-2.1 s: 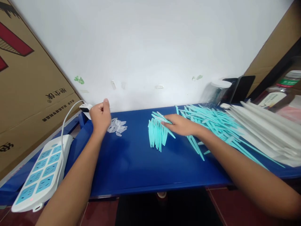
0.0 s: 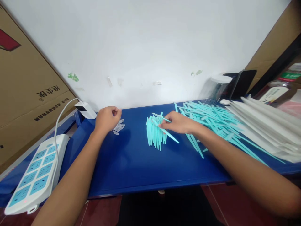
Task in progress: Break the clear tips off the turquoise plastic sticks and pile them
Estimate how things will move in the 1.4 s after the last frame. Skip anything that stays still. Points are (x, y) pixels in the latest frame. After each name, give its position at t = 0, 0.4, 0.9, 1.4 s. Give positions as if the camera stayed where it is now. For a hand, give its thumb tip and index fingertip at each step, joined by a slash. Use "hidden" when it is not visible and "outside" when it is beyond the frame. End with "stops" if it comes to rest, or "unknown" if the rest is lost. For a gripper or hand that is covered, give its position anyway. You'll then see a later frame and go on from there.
bunch of turquoise plastic sticks: (165, 127) (161, 120) (154, 124) (153, 129)
left hand: (122, 111)/(120, 116) (133, 113)/(132, 116) (145, 116)/(140, 126) (144, 116)/(137, 126)
right hand: (159, 127)/(167, 131) (157, 122)/(162, 121) (152, 123)/(155, 129) (149, 129)/(154, 134)

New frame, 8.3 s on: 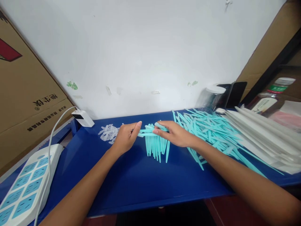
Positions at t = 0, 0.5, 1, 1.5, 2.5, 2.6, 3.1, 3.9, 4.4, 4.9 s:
bunch of turquoise plastic sticks: (154, 131) (163, 120) (155, 132) (155, 130) (145, 128) (142, 125) (149, 132) (143, 128) (143, 132) (141, 140)
left hand: (142, 124)/(133, 134) (119, 124)/(112, 132) (144, 127)/(146, 125) (132, 121)/(131, 129) (147, 125)/(148, 135) (143, 122)/(146, 129) (155, 130)/(156, 136) (144, 122)/(147, 127) (148, 128)/(146, 135) (144, 133)/(139, 135)
right hand: (153, 131)/(161, 134) (164, 118)/(172, 123) (155, 132)/(163, 134) (158, 130)/(165, 134) (154, 126)/(158, 135) (156, 123)/(158, 132) (153, 125)/(163, 132) (151, 133)/(153, 142) (153, 133)/(162, 142) (161, 123)/(166, 131)

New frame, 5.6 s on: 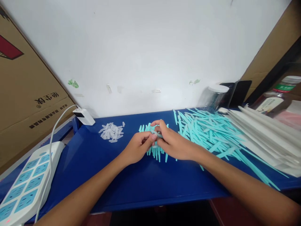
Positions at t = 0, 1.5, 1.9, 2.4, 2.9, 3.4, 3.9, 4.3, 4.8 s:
left hand: (157, 136)/(151, 147) (116, 121)/(111, 127) (116, 124)/(110, 129) (117, 123)/(110, 127) (153, 134)/(149, 136) (131, 121)/(128, 124) (117, 129)/(115, 130) (137, 135)/(128, 139) (147, 138)/(137, 143)
right hand: (156, 138)/(151, 129) (169, 129)/(178, 138) (169, 134)/(180, 141) (165, 125)/(171, 133) (158, 135)/(154, 130) (167, 126)/(165, 122) (170, 121)/(175, 125) (175, 139)/(193, 139) (165, 141)/(182, 143)

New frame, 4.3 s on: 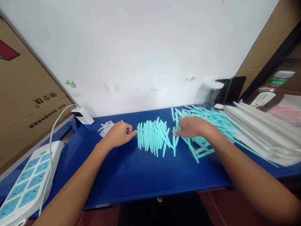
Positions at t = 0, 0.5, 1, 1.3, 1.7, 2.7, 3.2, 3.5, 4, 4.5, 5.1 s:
bunch of turquoise plastic sticks: hidden hidden hidden hidden hidden (183, 121) (163, 122) (171, 114) (132, 121) (137, 128) (134, 128)
left hand: (136, 132)/(126, 136) (145, 135)/(135, 140) (143, 134)/(138, 131) (145, 136)/(139, 132) (146, 135)/(138, 133) (138, 123)/(132, 125) (169, 145)/(173, 152) (164, 140)/(159, 155) (140, 118)/(142, 127) (141, 122)/(145, 132) (137, 120)/(140, 131)
right hand: (172, 135)/(189, 135) (162, 137)/(179, 138) unknown

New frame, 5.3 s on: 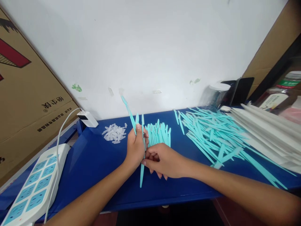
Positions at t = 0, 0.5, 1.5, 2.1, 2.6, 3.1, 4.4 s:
bunch of turquoise plastic sticks: (139, 131) (146, 129) (151, 132) (158, 124) (153, 129) (152, 136) (153, 138)
left hand: (141, 123)/(145, 133) (150, 127)/(152, 139) (157, 145)/(157, 147) (133, 117)/(138, 122) (143, 122)/(141, 135) (143, 121)/(137, 134) (142, 121)/(139, 127)
right hand: (142, 165)/(151, 166) (150, 135)/(155, 137) (150, 135)/(142, 140) (159, 126)/(160, 136) (156, 132)/(163, 144) (155, 142)/(161, 148) (150, 149)/(160, 153)

